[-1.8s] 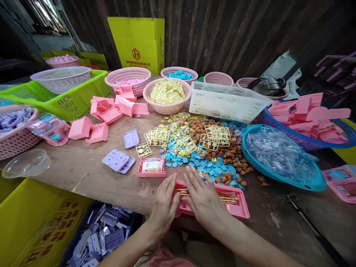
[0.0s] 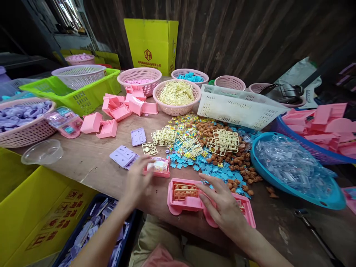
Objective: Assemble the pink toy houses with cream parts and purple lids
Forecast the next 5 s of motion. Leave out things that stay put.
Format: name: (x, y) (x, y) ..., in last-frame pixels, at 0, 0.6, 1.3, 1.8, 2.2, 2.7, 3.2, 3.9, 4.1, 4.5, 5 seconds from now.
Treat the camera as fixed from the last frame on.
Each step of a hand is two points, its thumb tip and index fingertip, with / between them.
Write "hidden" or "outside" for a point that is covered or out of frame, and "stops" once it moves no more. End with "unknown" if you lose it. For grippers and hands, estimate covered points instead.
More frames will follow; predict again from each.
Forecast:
pink toy house: (185, 197) (185, 197) (181, 202) (176, 202) (174, 204) (171, 201) (175, 202) stops
pink toy house: (236, 210) (236, 210) (236, 210) (236, 210) (236, 210) (236, 210) (236, 210) (236, 216) (226, 209) (226, 217) (229, 217)
purple lid: (122, 156) (114, 145) (196, 196) (180, 189) (177, 190) (174, 189) (178, 189) stops
purple lid: (132, 162) (132, 162) (132, 162) (132, 162) (132, 162) (124, 158) (127, 149) (292, 227) (265, 217) (251, 216) (247, 206)
left hand: (154, 167)/(157, 163) (111, 151)/(111, 145) (187, 208)/(169, 170) (182, 204)/(169, 167) (179, 204)/(176, 175) (137, 164)/(134, 161) (116, 154)/(118, 158) (237, 231)/(237, 214) (229, 223)/(212, 185) (230, 221)/(216, 185) (227, 216)/(224, 191)
right hand: (202, 193)/(194, 185) (218, 194)/(209, 189) (196, 181)/(190, 176) (177, 202)/(176, 174) (175, 204)/(174, 176) (172, 202)/(171, 174) (197, 196)/(197, 177) (270, 207)/(248, 182) (247, 219)/(242, 184) (231, 223)/(222, 187) (240, 209)/(229, 191)

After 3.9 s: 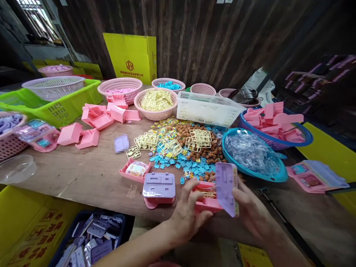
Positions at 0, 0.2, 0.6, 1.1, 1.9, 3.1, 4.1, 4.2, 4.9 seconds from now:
purple lid: (226, 188) (220, 191) (209, 192) (206, 187) (212, 188) (211, 190) (208, 178) stops
clear plastic door: hidden hidden hidden hidden hidden hidden (236, 205) (230, 200) (224, 195)
left hand: (208, 211)/(206, 196) (205, 208)/(189, 178) (206, 206)/(193, 177) (203, 202)/(199, 181) (211, 202)/(207, 180) (206, 200)/(201, 179) (205, 183)/(196, 172) stops
right hand: (227, 184)/(215, 169) (218, 201)/(213, 172) (206, 207)/(197, 178) (212, 193)/(202, 180) (220, 184)/(212, 180) (240, 160)/(240, 160) (235, 193)/(232, 185) (233, 192)/(228, 181) (225, 184)/(222, 188)

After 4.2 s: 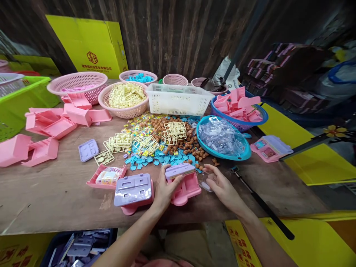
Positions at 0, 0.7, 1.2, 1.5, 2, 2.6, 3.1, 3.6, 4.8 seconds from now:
pink toy house: (185, 188) (184, 186) (183, 186) (182, 186) (189, 197) (177, 199) (177, 199) (177, 199) (179, 194)
purple lid: (133, 190) (133, 190) (133, 190) (133, 190) (133, 190) (134, 189) (131, 183) (132, 182) (132, 190)
purple lid: (180, 171) (179, 170) (179, 170) (178, 170) (192, 183) (190, 184) (190, 184) (190, 184) (194, 181)
clear plastic door: (206, 186) (201, 182) (198, 180) (196, 179) (206, 203) (206, 203) (206, 203) (206, 203) hidden
clear plastic door: hidden hidden hidden hidden hidden (184, 159) (153, 194) (152, 191) (143, 208)
left hand: (181, 175)/(172, 166) (181, 175)/(172, 166) (178, 174)/(172, 167) (178, 174)/(171, 167) (195, 205)/(184, 175) (135, 201)/(125, 180) (127, 188)/(126, 179) (128, 186)/(127, 179) (129, 203)/(128, 183)
right hand: (207, 178)/(203, 169) (199, 173)/(198, 177) (199, 175)/(200, 175) (197, 175)/(198, 175) (216, 145)/(221, 142) (184, 157)/(186, 159) (154, 183)/(154, 186) (153, 184)/(153, 187) (164, 193)/(164, 182)

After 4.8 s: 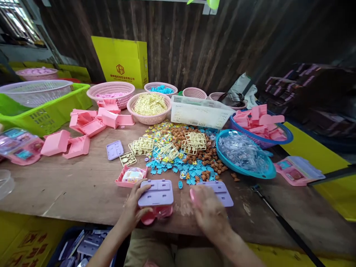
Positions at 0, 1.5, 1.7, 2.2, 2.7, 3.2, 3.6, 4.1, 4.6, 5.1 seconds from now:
pink toy house: (156, 211) (156, 202) stops
pink toy house: (209, 203) (210, 199) (209, 200) (205, 198) (204, 199) (206, 198) (207, 198) (207, 201) (212, 212) (202, 208)
purple lid: (219, 194) (202, 182) (203, 180) (201, 180) (201, 180) (201, 180) (202, 180) (203, 183) (214, 198) (213, 198)
clear plastic door: hidden (222, 203) hidden hidden hidden (212, 195) (214, 196) (213, 197) hidden hidden
small brown toy figure: hidden (242, 177) (221, 201) (211, 191) (211, 192) (213, 193) (215, 194) (215, 197) hidden hidden
left hand: (153, 205)/(151, 186) (201, 186)/(193, 177) (201, 184)/(194, 176) (200, 183)/(193, 177) (199, 183)/(193, 177) (201, 185)/(193, 177) (208, 192)/(195, 177) (207, 193)/(195, 179) (214, 217)/(209, 189) (154, 195)/(150, 173)
right hand: (190, 200)/(188, 189) (242, 181)/(234, 170) (224, 201)/(215, 188) (213, 194)/(205, 188) (217, 195)/(212, 186) (215, 197)/(216, 187) (211, 198)/(214, 183) (211, 199)/(214, 187) (236, 178)/(235, 176) (234, 180)/(235, 173)

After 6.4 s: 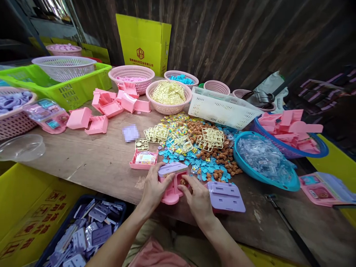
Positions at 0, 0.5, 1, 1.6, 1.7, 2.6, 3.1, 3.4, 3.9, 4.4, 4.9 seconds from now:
pink toy house: (219, 208) (219, 208) (219, 208) (219, 208) (219, 208) (219, 208) (219, 208) (219, 208) (219, 208) (227, 206) (224, 197)
purple lid: (173, 169) (174, 169) (170, 168) (170, 168) (170, 168) (170, 170) (171, 171) (170, 169) (168, 176) stops
purple lid: (226, 197) (226, 197) (226, 197) (226, 197) (226, 197) (226, 197) (226, 197) (226, 197) (226, 197) (229, 192) (222, 177)
clear plastic door: hidden hidden (193, 178) (181, 179) (182, 179) (182, 182) (182, 182) (181, 182) hidden hidden hidden
small blue plastic piece: hidden hidden hidden hidden hidden hidden hidden hidden hidden (239, 190) (229, 199)
left hand: (172, 173)/(167, 165) (172, 173)/(168, 164) (168, 172)/(165, 165) (172, 174)/(163, 164) (175, 176)/(163, 164) (175, 179)/(164, 167) (176, 178)/(164, 167) (174, 180)/(164, 165) (168, 190)/(165, 174) (225, 207)/(224, 184) (212, 177)/(210, 171)
right hand: (182, 183)/(179, 177) (182, 184)/(177, 175) (194, 181)/(193, 170) (176, 184)/(181, 167) (175, 185)/(182, 168) (176, 187)/(181, 171) (177, 187)/(181, 171) (177, 192)/(181, 172) (237, 184)/(233, 181) (238, 189)/(239, 191) (227, 201)/(218, 193)

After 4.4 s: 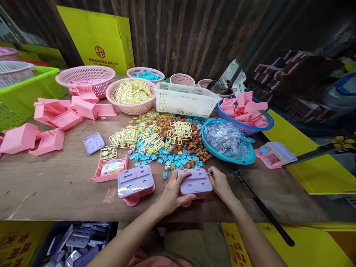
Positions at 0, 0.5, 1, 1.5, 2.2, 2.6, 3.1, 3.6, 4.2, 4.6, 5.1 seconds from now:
pink toy house: (137, 194) (137, 194) (137, 194) (137, 194) (137, 194) (137, 194) (137, 194) (137, 194) (141, 189) (140, 190) (141, 187)
pink toy house: (195, 194) (192, 186) (192, 185) (191, 184) (191, 182) (192, 182) (193, 195) (185, 197) stops
purple lid: (135, 181) (135, 181) (135, 181) (135, 181) (135, 181) (135, 181) (135, 181) (135, 181) (137, 172) stops
purple lid: (195, 181) (189, 168) (188, 166) (187, 167) (187, 167) (189, 168) (192, 179) (193, 188) stops
small blue plastic piece: (210, 174) (196, 188) (190, 182) (188, 182) (187, 181) (188, 183) hidden hidden hidden hidden hidden
small blue plastic piece: hidden hidden hidden hidden hidden hidden hidden (206, 167) (142, 189) (140, 187) (139, 187)
left hand: (194, 195)/(192, 174) (180, 170)/(180, 164) (180, 170)/(179, 164) (180, 170)/(179, 164) (181, 170)/(179, 164) (182, 173)/(179, 166) (187, 190)/(183, 173) (150, 201)/(141, 187) (128, 176)/(131, 169) stops
right hand: (209, 174)/(210, 175) (194, 190)/(187, 184) (190, 184)/(188, 180) (187, 182)/(187, 183) (186, 180)/(186, 184) (188, 181)/(186, 189) (207, 166)/(205, 168) (205, 165)/(206, 169) (141, 191)/(141, 198) (139, 189)/(139, 197) (139, 188)/(139, 198)

